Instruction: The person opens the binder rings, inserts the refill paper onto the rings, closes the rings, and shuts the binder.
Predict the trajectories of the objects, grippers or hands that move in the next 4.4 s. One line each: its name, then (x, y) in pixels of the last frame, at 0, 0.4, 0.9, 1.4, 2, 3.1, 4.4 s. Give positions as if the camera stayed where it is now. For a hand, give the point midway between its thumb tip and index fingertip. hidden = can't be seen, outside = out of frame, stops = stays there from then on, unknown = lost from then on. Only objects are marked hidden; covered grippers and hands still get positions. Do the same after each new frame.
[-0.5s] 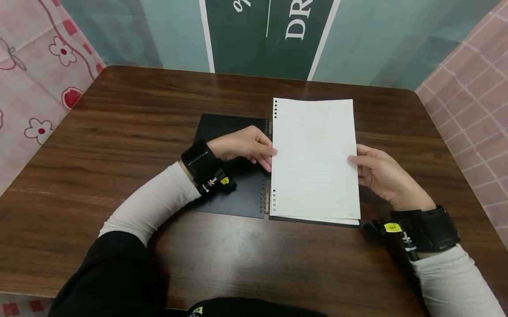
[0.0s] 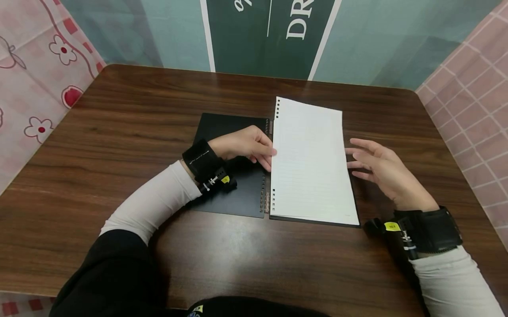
left hand: (282, 158) (283, 158) (283, 158) (282, 160) (281, 159) (278, 156) (282, 122)
right hand: (361, 144) (357, 142) (325, 174) (321, 187) stops

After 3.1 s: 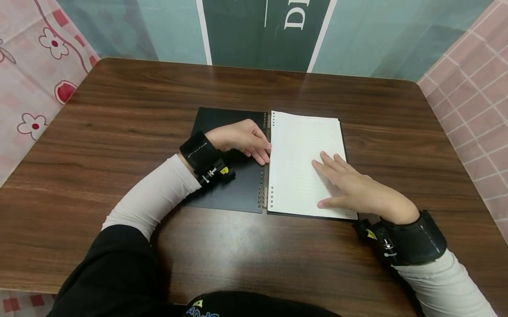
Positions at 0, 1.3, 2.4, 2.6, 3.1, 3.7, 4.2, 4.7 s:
left hand: (276, 151) (280, 116) (279, 123) (281, 123) (285, 148) (284, 194) (280, 205) (276, 205)

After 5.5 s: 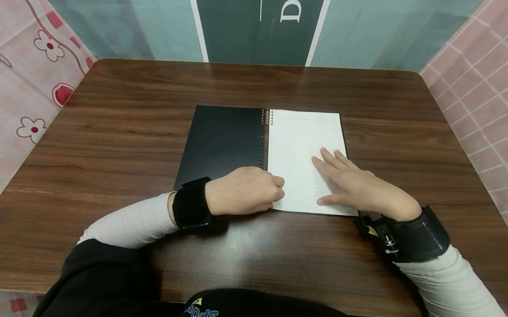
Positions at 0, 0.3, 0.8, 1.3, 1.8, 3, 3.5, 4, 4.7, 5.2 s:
left hand: (274, 204) (273, 205) (276, 202) (256, 182) (257, 188) (259, 185) (259, 185) (258, 191) (258, 203) (260, 204)

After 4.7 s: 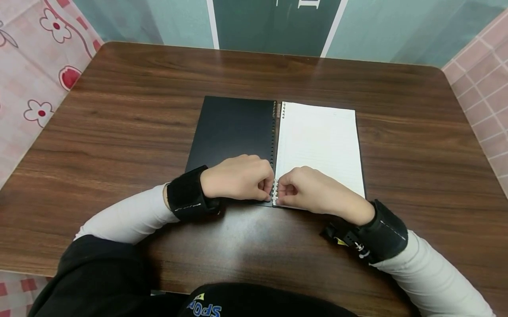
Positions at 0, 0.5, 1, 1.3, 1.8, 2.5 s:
left hand: (269, 201) (270, 201) (271, 193) (271, 168) (274, 142) (281, 111)
right hand: (286, 206) (285, 205) (288, 197) (297, 173) (300, 148) (297, 114)

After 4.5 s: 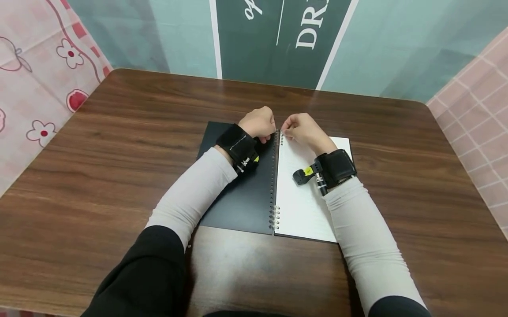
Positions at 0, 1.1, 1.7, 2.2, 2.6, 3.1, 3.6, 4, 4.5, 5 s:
left hand: (276, 130) (279, 132) (279, 131) (280, 138) (278, 143) stops
right hand: (290, 132) (288, 131) (288, 131) (293, 140) stops

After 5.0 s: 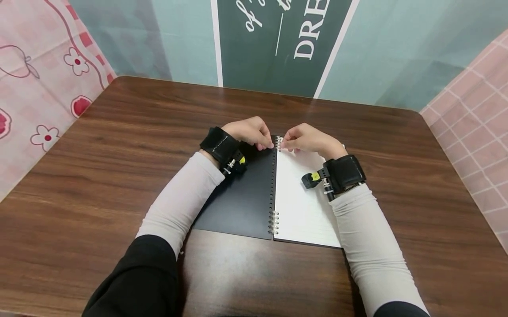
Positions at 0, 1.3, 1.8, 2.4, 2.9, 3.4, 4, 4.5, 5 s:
left hand: (276, 147) (242, 161) (209, 180) (199, 201) (199, 210) (198, 212) (201, 209) (205, 210) (196, 210)
right hand: (289, 146) (308, 146) (317, 150) (328, 155) (332, 152) (329, 158) unknown

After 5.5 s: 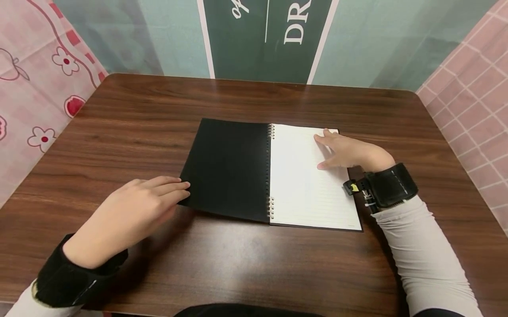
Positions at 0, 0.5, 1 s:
left hand: (186, 201) (181, 198) (187, 191)

